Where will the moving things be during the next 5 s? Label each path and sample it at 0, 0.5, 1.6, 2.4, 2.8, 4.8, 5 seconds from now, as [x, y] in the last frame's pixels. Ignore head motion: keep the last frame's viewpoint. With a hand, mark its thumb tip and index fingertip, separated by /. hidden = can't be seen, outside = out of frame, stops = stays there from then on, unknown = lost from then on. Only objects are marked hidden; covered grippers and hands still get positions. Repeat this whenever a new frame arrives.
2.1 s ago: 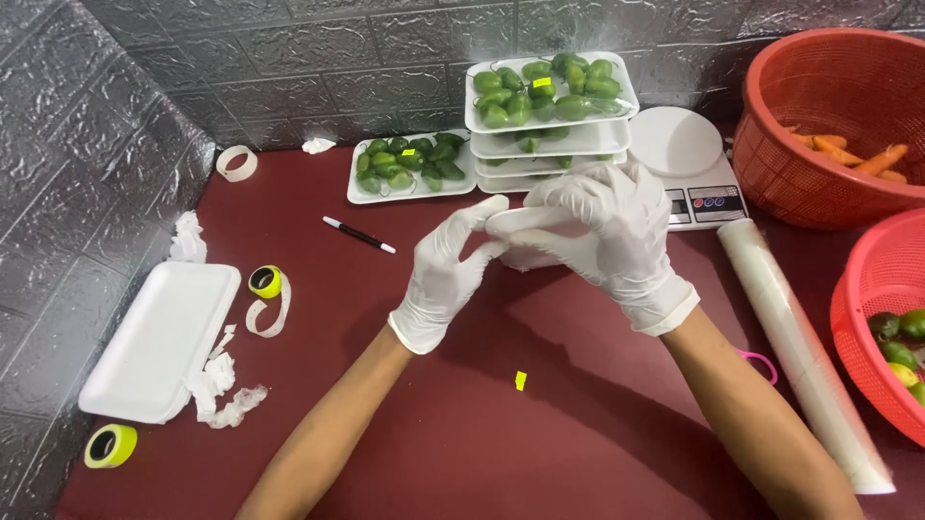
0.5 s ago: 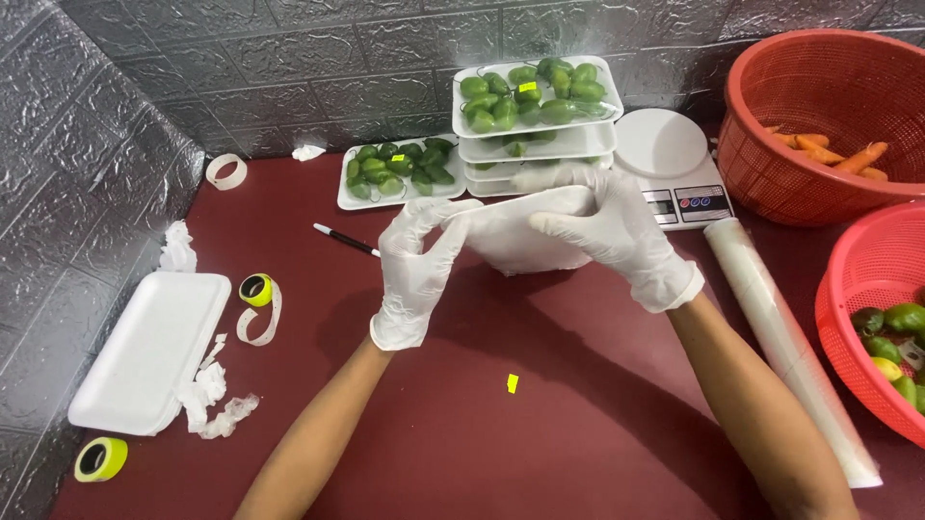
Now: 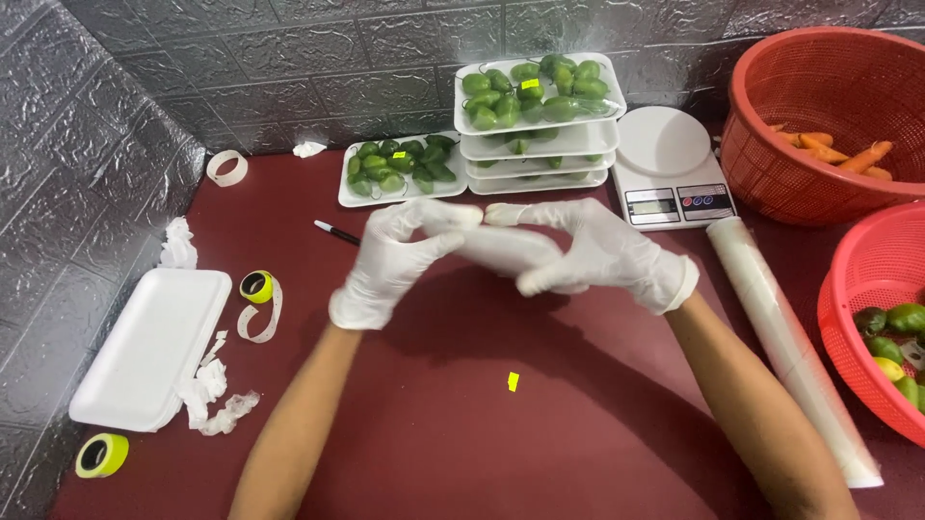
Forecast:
plastic-wrapped white foam tray of limes: [506, 251] [460, 316] [477, 266] [472, 256] [481, 254] [450, 245] [433, 241]
left hand: [475, 240]/[469, 222] [375, 326]/[382, 297] [394, 241]/[424, 253] [418, 248]/[461, 247] [413, 239]/[438, 248] [374, 228]/[395, 224] [357, 222]/[379, 217]
right hand: [515, 283]/[514, 245] [532, 261]/[533, 235] [520, 182]/[513, 208] [546, 293]/[507, 196] [527, 183]/[496, 187] [521, 269]/[501, 218] [497, 291]/[486, 252]

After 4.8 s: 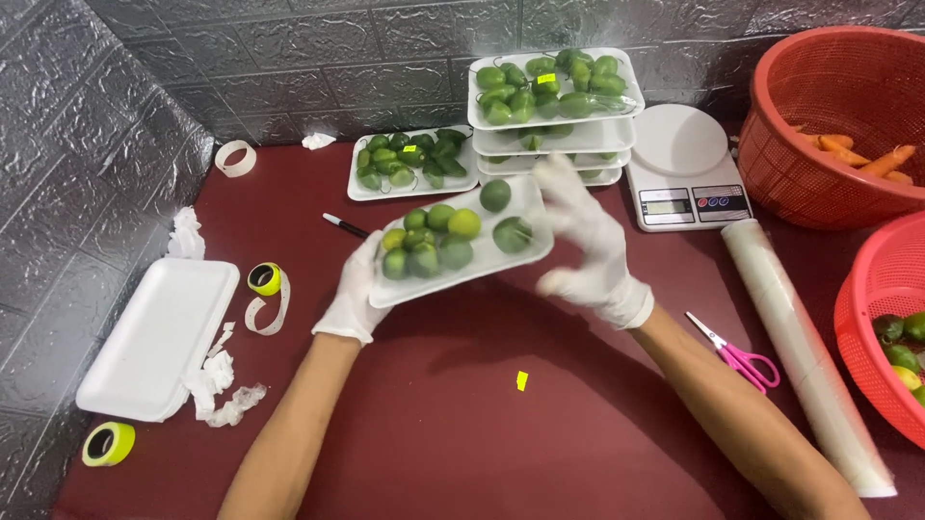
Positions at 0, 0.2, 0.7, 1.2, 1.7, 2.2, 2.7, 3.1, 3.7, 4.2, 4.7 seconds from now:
plastic-wrapped white foam tray of limes: [461, 241] [445, 237] [443, 237] [455, 225] [479, 232] [491, 230] [506, 239] [504, 242] [504, 233] [476, 265] [479, 265]
left hand: [386, 223]/[406, 219] [369, 216]/[390, 212] [368, 215]/[393, 212] [379, 204]/[397, 204] [393, 212]/[419, 204] [390, 220]/[420, 201] [408, 230]/[438, 211] [402, 231]/[429, 210] [399, 233]/[426, 207] [437, 277]/[416, 202] [472, 300]/[476, 264]
right hand: [537, 268]/[517, 216] [510, 289]/[500, 250] [503, 255]/[503, 236] [510, 264]/[501, 243] [475, 276]/[465, 254] [497, 269]/[476, 252] [451, 293]/[436, 278] [439, 305]/[440, 278] [465, 304]/[450, 274] [495, 273]/[493, 245] [481, 240]/[506, 242]

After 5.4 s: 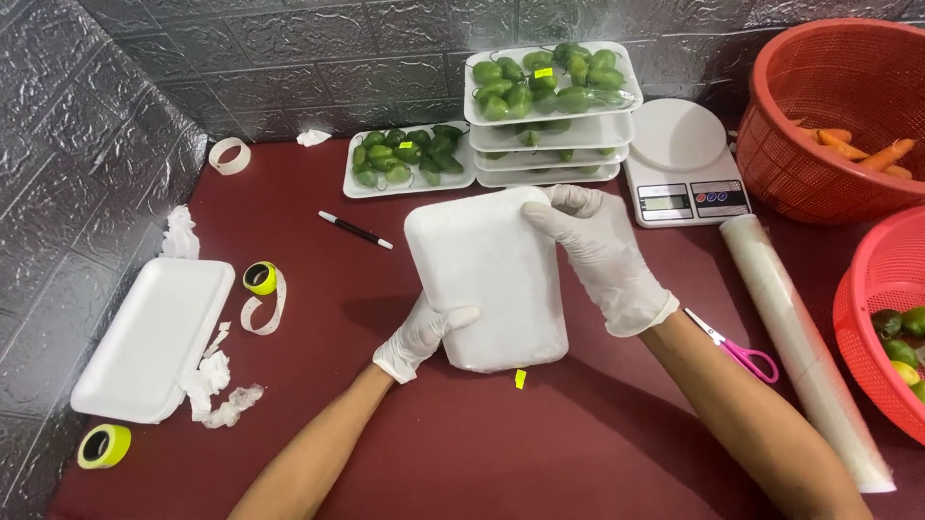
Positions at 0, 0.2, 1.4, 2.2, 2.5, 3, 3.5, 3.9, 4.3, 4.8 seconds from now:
plastic-wrapped white foam tray of limes: [488, 279] [487, 278] [512, 312] [530, 327] [535, 336] [543, 346] [548, 356] [556, 366] [557, 375] [562, 375]
left hand: [486, 310]/[478, 262] [490, 309]/[484, 259] [504, 344]/[503, 289] [516, 357]/[519, 316] [519, 364]/[524, 323] [518, 376]/[527, 339] [529, 385]/[535, 349] [527, 395]/[534, 364] [532, 399]/[535, 377] [535, 401]/[543, 375]
right hand: [519, 207]/[527, 203] [529, 206]/[531, 207] [545, 237]/[555, 234] [553, 250]/[556, 250] [552, 262]/[552, 259] [528, 260]/[535, 268] [528, 277]/[520, 259] [514, 280]/[515, 279] [522, 279]/[528, 283] [525, 286]/[536, 301]

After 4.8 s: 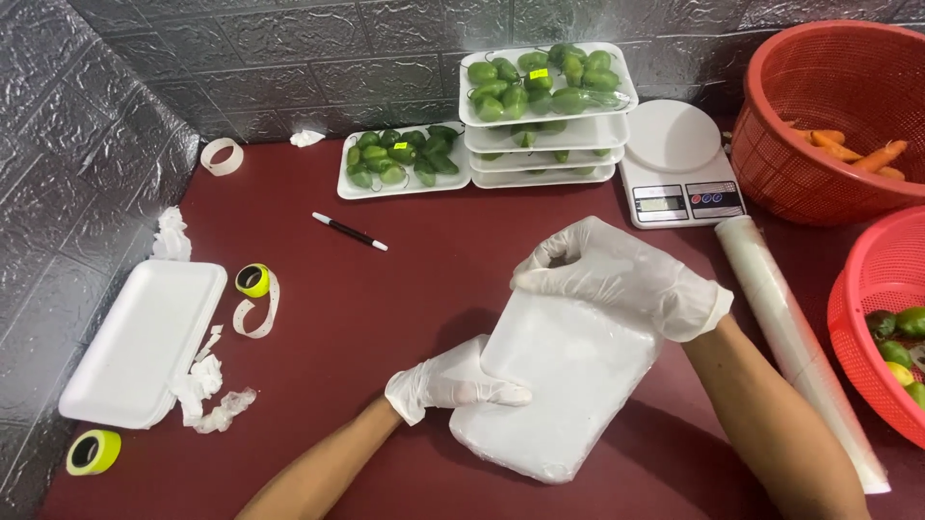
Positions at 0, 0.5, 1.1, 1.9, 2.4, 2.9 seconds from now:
plastic-wrapped white foam tray of limes: [556, 377] [555, 372] [547, 365] [530, 336] [490, 294] [478, 282]
left hand: [529, 403]/[537, 377] [524, 393]/[533, 363] [517, 385]/[527, 349] [512, 358]/[521, 323] [478, 313]/[473, 276] [456, 307]/[467, 268]
right hand: [518, 287]/[530, 302] [525, 272]/[525, 289] [516, 268]/[516, 276] [526, 250]/[529, 249] [506, 192]/[503, 210] [544, 194]/[502, 197]

